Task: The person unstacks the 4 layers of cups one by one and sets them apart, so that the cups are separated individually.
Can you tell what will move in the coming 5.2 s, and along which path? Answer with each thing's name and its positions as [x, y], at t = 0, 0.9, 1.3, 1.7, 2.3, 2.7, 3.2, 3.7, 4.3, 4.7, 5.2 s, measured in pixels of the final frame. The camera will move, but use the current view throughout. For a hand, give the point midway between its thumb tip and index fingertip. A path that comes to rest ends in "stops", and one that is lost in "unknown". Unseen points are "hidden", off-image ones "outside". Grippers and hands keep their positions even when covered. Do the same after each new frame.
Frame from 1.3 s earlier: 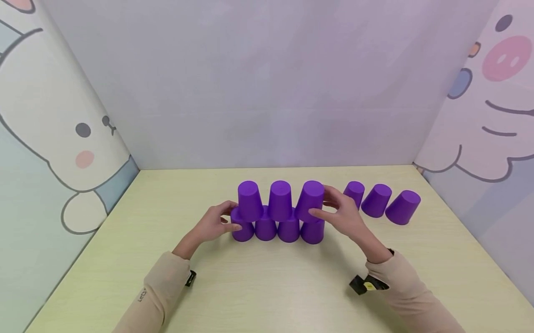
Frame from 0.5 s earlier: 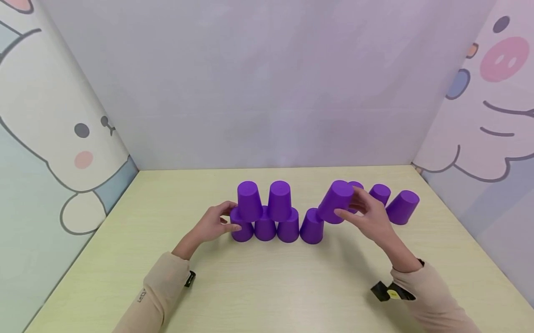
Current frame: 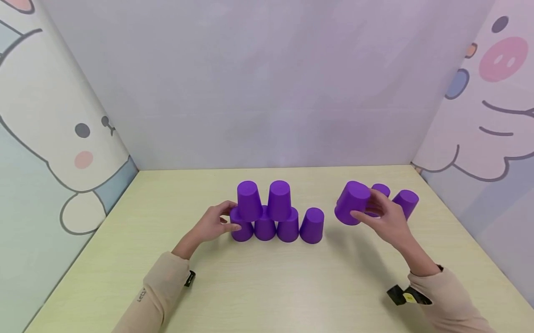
purple plastic cup: [351, 203] [367, 210] [365, 212] stops
right hand: [359, 204] [372, 210] [371, 212] [374, 213] [381, 202] [371, 195] [350, 191] [329, 190] [304, 188] [286, 190] [277, 194]

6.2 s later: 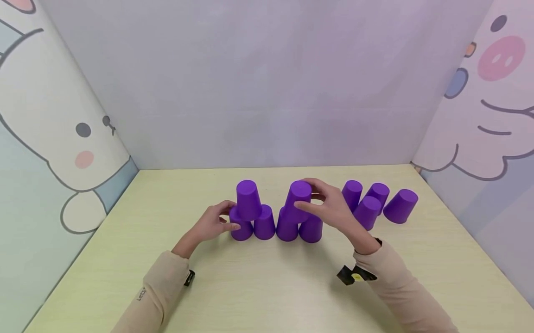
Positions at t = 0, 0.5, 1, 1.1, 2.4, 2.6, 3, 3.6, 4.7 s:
purple plastic cup: [297, 201] [314, 201] [334, 202] [337, 202] [391, 205] [396, 205] [402, 205] [394, 215] [391, 219]
right hand: [298, 195] [317, 195] [339, 195] [342, 195] [399, 198] [405, 198] [411, 199] [402, 206] [396, 195]

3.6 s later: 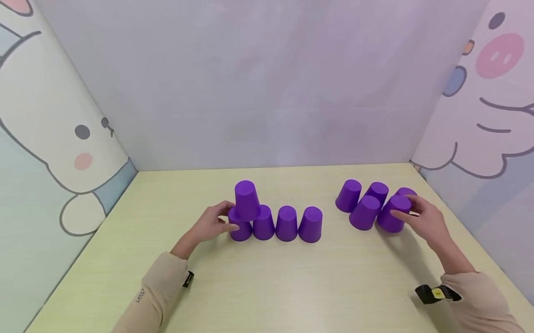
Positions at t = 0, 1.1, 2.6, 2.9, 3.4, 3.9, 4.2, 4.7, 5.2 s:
purple plastic cup: [247, 201] [247, 201] [247, 201] [247, 201] [247, 201] [245, 200] [249, 201] [266, 203] [289, 204]
right hand: [402, 205] [396, 194] [295, 196] [276, 195] [254, 193] [240, 191] [244, 192] [264, 193] [290, 196]

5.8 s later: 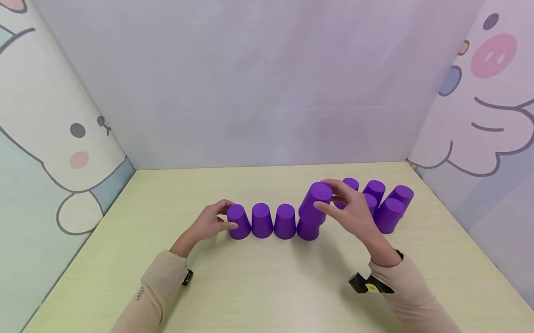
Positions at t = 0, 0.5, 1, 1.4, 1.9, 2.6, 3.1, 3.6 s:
purple plastic cup: [315, 203] [348, 201] [391, 199] [420, 198] [426, 202] [421, 216] [417, 219] [417, 219]
right hand: [320, 194] [358, 190] [401, 188] [433, 188] [442, 191] [434, 208] [432, 206] [411, 191]

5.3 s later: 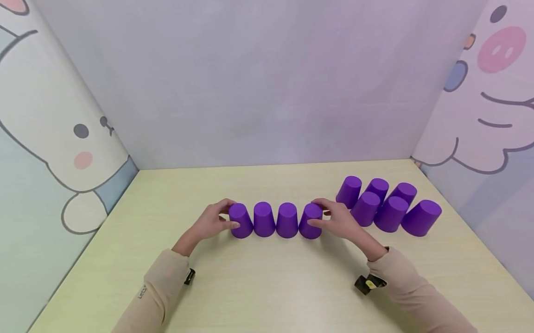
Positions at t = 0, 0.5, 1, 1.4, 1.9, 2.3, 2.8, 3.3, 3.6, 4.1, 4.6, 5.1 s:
purple plastic cup: [311, 221] [318, 208] [324, 193] stops
purple plastic cup: [287, 220] [287, 220] [287, 220] [287, 220] [287, 220] [287, 220] [287, 220] [287, 220] [287, 219] [290, 219] [309, 211] [332, 208]
right hand: [312, 214] [320, 200] [327, 184] [329, 182] [330, 182] [328, 189] [309, 205] [290, 212] [288, 214] [291, 213] [313, 206] [338, 202]

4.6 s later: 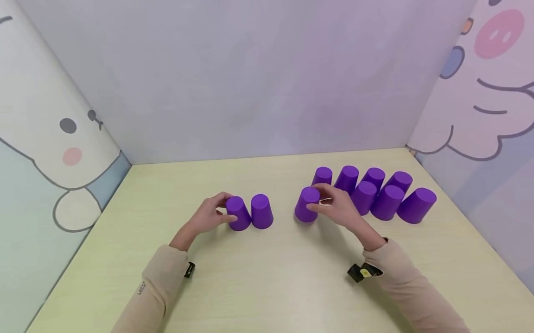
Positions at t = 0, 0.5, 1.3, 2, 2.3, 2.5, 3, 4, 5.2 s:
purple plastic cup: [307, 204] [330, 200] [338, 198] stops
purple plastic cup: [261, 211] [261, 211] [261, 211] [261, 211] [261, 211] [261, 211] [261, 211] [264, 213] [297, 212]
right hand: [310, 199] [335, 194] [346, 190] [314, 192] [298, 192] [288, 193] [265, 200] [260, 205] [298, 205]

